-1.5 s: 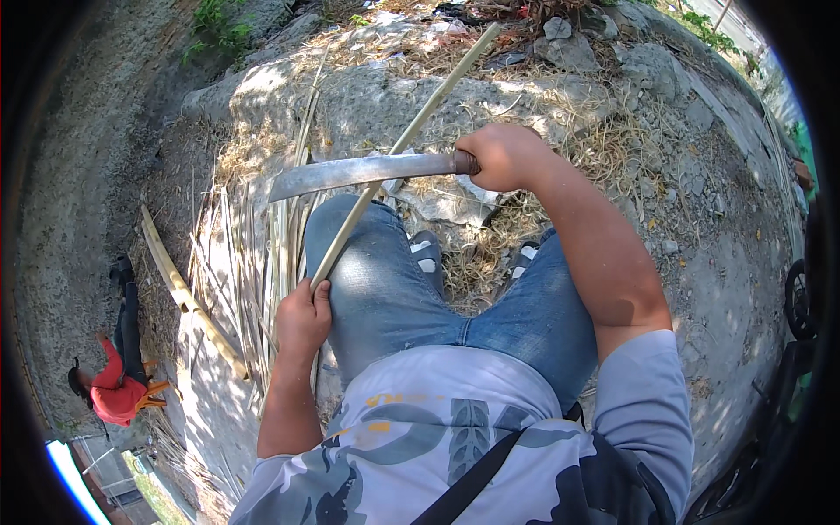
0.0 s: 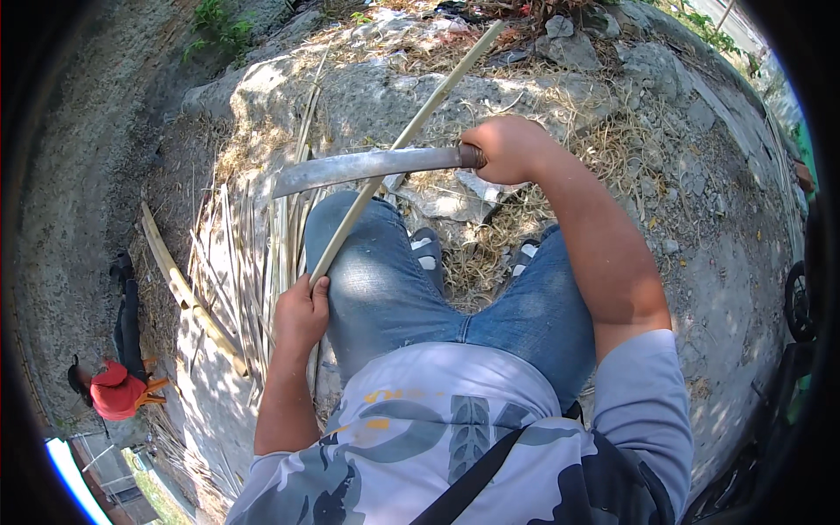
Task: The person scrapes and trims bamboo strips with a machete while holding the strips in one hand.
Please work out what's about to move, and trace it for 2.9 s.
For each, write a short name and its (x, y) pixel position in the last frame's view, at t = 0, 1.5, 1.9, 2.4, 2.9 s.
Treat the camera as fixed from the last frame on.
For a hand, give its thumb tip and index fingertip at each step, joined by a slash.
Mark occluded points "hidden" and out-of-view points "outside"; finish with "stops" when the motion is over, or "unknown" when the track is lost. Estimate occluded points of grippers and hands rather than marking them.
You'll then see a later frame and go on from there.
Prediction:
curved steel machete: (378, 163) (404, 102) (393, 131) stops
right hand: (488, 166)/(481, 154) (500, 153)/(497, 139) (495, 164)/(494, 154) stops

